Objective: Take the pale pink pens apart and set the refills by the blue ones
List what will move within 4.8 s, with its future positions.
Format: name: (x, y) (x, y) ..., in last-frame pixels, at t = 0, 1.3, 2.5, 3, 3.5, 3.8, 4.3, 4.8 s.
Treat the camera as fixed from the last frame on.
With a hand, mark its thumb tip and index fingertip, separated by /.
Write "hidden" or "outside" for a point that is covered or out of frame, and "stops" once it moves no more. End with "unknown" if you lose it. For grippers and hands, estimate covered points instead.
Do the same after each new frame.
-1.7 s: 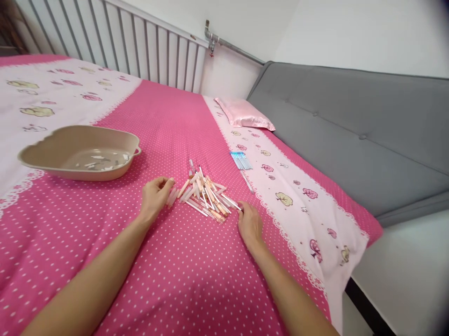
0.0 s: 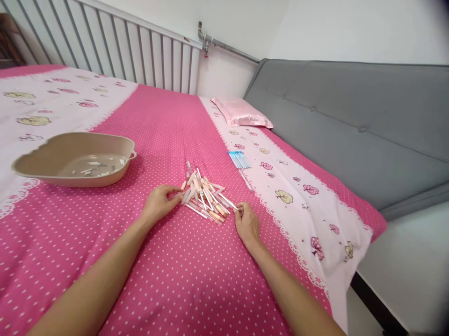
white pen refill: (229, 202) (229, 202) (241, 192) (233, 187) (233, 191) (235, 192) (229, 195) (224, 199)
pale pink pen barrel: hidden hidden (199, 210) (203, 213) (209, 219) stops
left hand: (183, 195)/(181, 191) (189, 204)/(189, 193) (197, 201)/(198, 198) (206, 205)/(209, 213) (216, 224)/(216, 223) stops
right hand: (238, 210)/(236, 207) (239, 210)/(235, 206) (243, 203)/(240, 204) (230, 201)/(228, 204) (226, 206)/(248, 181) (225, 207)/(252, 181) (221, 211)/(244, 182) (219, 212)/(234, 186)

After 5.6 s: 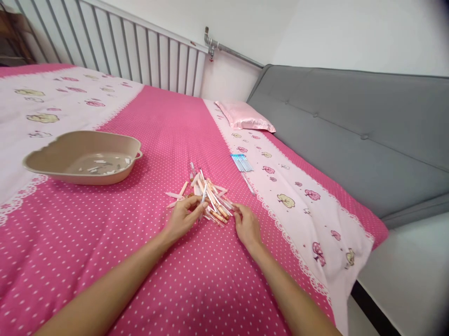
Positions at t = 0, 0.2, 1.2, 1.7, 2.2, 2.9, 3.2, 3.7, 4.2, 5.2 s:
white pen refill: (204, 194) (204, 196) (205, 196) (206, 197) (206, 199) (215, 207) (219, 213) (223, 211) (221, 212) hidden
pale pink pen barrel: (201, 211) (201, 212) (201, 212) (202, 212) (202, 212) (209, 217) (212, 220) (213, 220) stops
translucent pink capped pen section: (227, 204) (227, 204) (231, 208) (249, 203) (241, 207) (244, 194) (244, 194) (242, 196) (236, 198) (230, 201)
left hand: (208, 204)/(207, 210) (208, 204)/(207, 211) (209, 205)/(206, 213) (209, 206)/(208, 212) (210, 207)/(209, 212) (216, 218)/(215, 220) (219, 224)/(221, 222) (220, 225)/(221, 223) (219, 224)/(221, 221) (220, 225)/(214, 219)
right hand: (238, 212)/(232, 204) (238, 213)/(229, 204) (235, 212)/(229, 208) (245, 204)/(249, 194) (239, 210)/(237, 209) (243, 197)/(241, 196) (242, 198)/(240, 197) (240, 199)/(237, 197) (234, 203)/(231, 200) (224, 209)/(225, 201)

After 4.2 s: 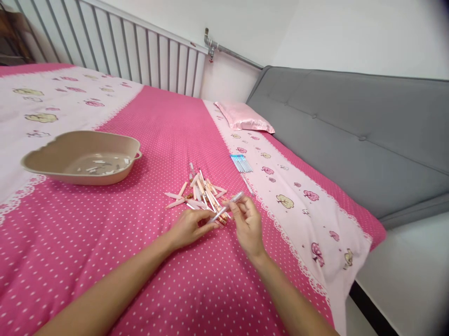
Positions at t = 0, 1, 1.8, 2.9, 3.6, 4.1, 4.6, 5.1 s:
right hand: (233, 203)/(230, 200) (223, 209)/(224, 201) (222, 209)/(222, 205) (225, 207)/(226, 204) (227, 205)/(225, 200) (228, 206)/(225, 193) (226, 206)/(223, 202) (225, 207)/(226, 205)

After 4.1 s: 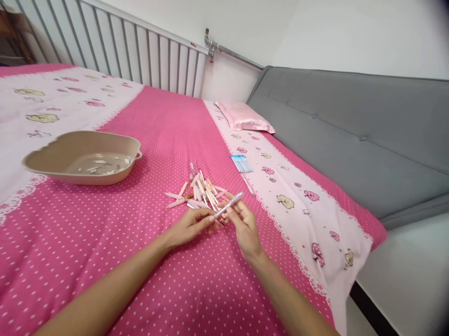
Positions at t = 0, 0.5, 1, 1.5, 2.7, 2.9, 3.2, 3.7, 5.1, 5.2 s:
pale pink pen barrel: (217, 215) (216, 215) (217, 216) (217, 215) (214, 218) (214, 218) (214, 220) stops
right hand: (228, 206)/(226, 193) (226, 206)/(223, 202) (225, 207)/(226, 205) (226, 207)/(224, 197) (223, 209)/(222, 197) (222, 209)/(225, 196) (221, 209)/(226, 199) (224, 207)/(224, 195) (221, 209)/(226, 198) (221, 209)/(225, 199)

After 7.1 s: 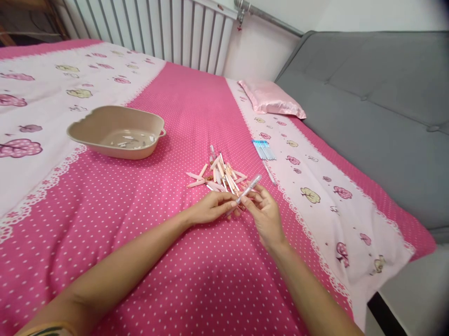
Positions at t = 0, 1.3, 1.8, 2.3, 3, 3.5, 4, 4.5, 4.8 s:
pale pink pen barrel: (233, 207) (233, 209) (234, 209) (232, 212) (231, 211) (225, 196) (228, 192) (227, 196) (248, 186)
translucent pink capped pen section: (253, 184) (251, 182) (251, 183) (247, 185) (244, 185) (227, 165) (226, 165) (216, 173) (240, 163)
left hand: (239, 205)/(242, 210) (239, 205)/(241, 212) (239, 206)/(238, 214) (239, 212)/(233, 213) (239, 214)/(228, 212) (233, 193)/(223, 192) (231, 188)/(227, 184) (220, 173)/(217, 174) (221, 174)/(217, 176)
right hand: (244, 197)/(249, 184) (244, 195)/(247, 181) (242, 197)/(245, 183) (237, 200)/(243, 186) (235, 201)/(240, 187) (225, 209)/(231, 196) (227, 205)/(228, 200) (231, 206)/(228, 202) (249, 193)/(247, 189)

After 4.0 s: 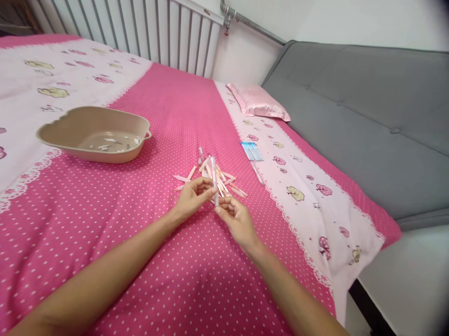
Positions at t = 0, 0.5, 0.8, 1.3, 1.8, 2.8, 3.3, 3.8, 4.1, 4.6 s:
pale pink pen barrel: (216, 195) (216, 199) (236, 188) (267, 177) stops
translucent pink capped pen section: (213, 168) (204, 177) (228, 165) (262, 162) stops
left hand: (219, 191)/(216, 187) (208, 176)/(205, 177) (209, 178)/(205, 179) (209, 179)/(206, 182) (210, 181)/(207, 185) (196, 177)/(192, 175) unknown
right hand: (216, 208)/(216, 203) (220, 209)/(217, 205) (237, 195)/(235, 191) (269, 182)/(267, 180) (268, 181)/(266, 180) (295, 188)/(297, 184) (329, 202)/(331, 198) (358, 217)/(364, 217) (365, 234)/(377, 246) (371, 241)/(369, 248)

